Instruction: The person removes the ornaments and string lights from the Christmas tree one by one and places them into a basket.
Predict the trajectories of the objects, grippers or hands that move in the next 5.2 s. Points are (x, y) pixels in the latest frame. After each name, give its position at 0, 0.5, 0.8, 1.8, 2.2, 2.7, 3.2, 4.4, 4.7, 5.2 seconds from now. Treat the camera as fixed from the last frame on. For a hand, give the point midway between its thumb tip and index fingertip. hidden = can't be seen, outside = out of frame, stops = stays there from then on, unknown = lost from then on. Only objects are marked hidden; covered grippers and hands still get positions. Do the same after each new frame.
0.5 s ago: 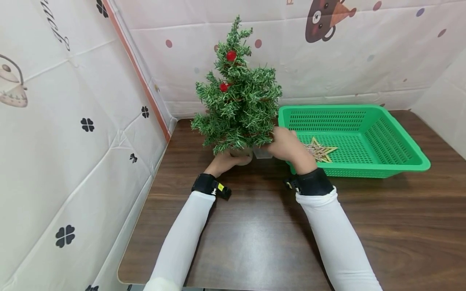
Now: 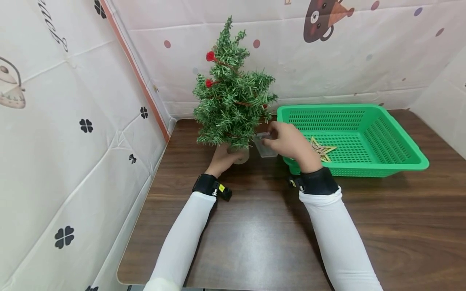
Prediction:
small artificial Christmas tree: (233, 97) (233, 97) (231, 97) (228, 97) (226, 97) (225, 98) hidden (220, 96) stops
red string lights with clear battery box: (244, 103) (247, 102) (257, 73) (267, 72) (266, 79) (262, 82) (263, 88) (260, 95) (262, 97) (254, 100)
left hand: (242, 146) (242, 147) (239, 144) (232, 144) (235, 147) (236, 145) unknown
right hand: (265, 138) (276, 128) (285, 112) (322, 91) (327, 95) (330, 98) (327, 109) (345, 91) (333, 103) (304, 136)

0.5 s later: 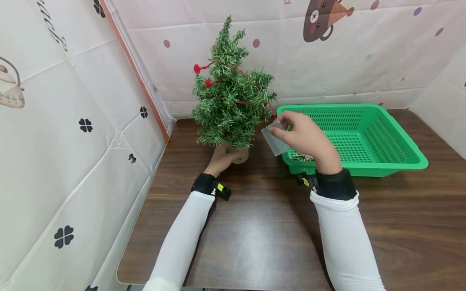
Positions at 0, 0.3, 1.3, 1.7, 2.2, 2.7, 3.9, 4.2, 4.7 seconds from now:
small artificial Christmas tree: (232, 97) (231, 97) (228, 96) (226, 96) (225, 97) hidden (220, 96) stops
red string lights with clear battery box: (246, 102) (256, 72) (266, 71) (265, 79) (261, 81) (262, 87) (259, 95) (261, 96) (253, 100)
left hand: (241, 146) (239, 144) (231, 144) (235, 146) (235, 145) unknown
right hand: (275, 128) (284, 112) (321, 90) (326, 94) (329, 97) (326, 108) (344, 91) (333, 103) (304, 136)

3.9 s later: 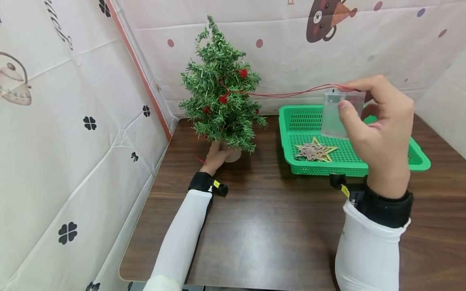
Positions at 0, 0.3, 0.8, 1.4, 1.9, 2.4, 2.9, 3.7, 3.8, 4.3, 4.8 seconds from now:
red string lights with clear battery box: (264, 95) (265, 96) (256, 100) (254, 99) (253, 94) (257, 87) (253, 93) (250, 89) stops
left hand: (232, 139) (232, 139) (232, 139) (232, 139) (236, 146) (237, 148) (235, 142) (234, 142) (233, 142) (233, 144) (234, 147)
right hand: (349, 91) (336, 103) (306, 136) (272, 130) (272, 109) (282, 102) (276, 107) (277, 106) stops

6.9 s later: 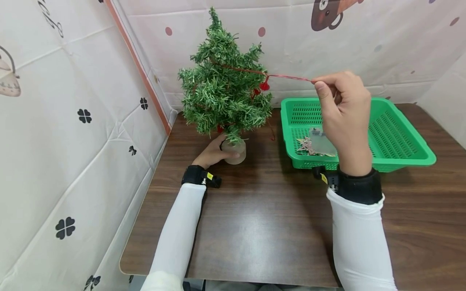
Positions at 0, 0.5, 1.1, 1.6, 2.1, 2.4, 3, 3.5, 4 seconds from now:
small artificial Christmas tree: (225, 89) (231, 89) (231, 87) (230, 88) (232, 87) (237, 87) stops
red string lights with clear battery box: (267, 76) (268, 82) (265, 90) (263, 93) (256, 90) (254, 90) (253, 88) (252, 87) (256, 85)
left hand: (233, 142) (237, 143) (242, 146) (243, 151) (242, 146) (237, 146) (237, 140) (240, 145) (238, 152)
right hand: (320, 80) (313, 97) (307, 113) (281, 114) (276, 102) (275, 102) (279, 100) (280, 99) (289, 97)

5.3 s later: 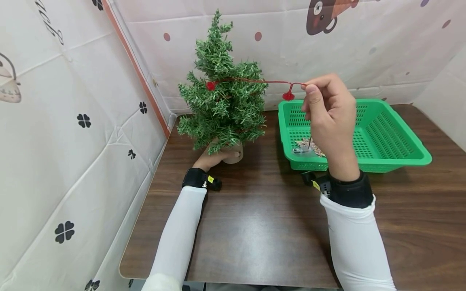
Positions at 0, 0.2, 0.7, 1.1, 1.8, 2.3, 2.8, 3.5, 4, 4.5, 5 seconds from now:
red string lights with clear battery box: (267, 82) (257, 86) (250, 92) (247, 93) (248, 93) (247, 92) (254, 90) stops
right hand: (308, 85) (310, 89) (309, 98) (307, 100) (315, 97) (319, 97) (326, 96) (330, 95) (334, 94) (337, 92) (343, 90)

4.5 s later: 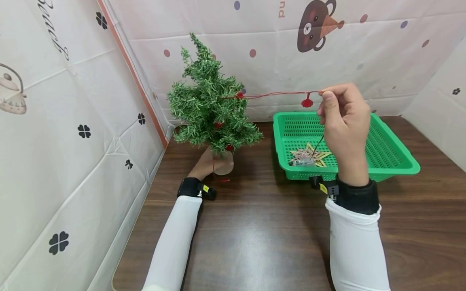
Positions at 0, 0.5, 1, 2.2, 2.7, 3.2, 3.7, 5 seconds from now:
red string lights with clear battery box: (271, 94) (273, 94) (276, 92) (279, 89) (275, 94) (238, 100) (238, 100) (242, 75)
right hand: (327, 91) (332, 88) (338, 85) (351, 79) (328, 96) (286, 127) (261, 116) (252, 74)

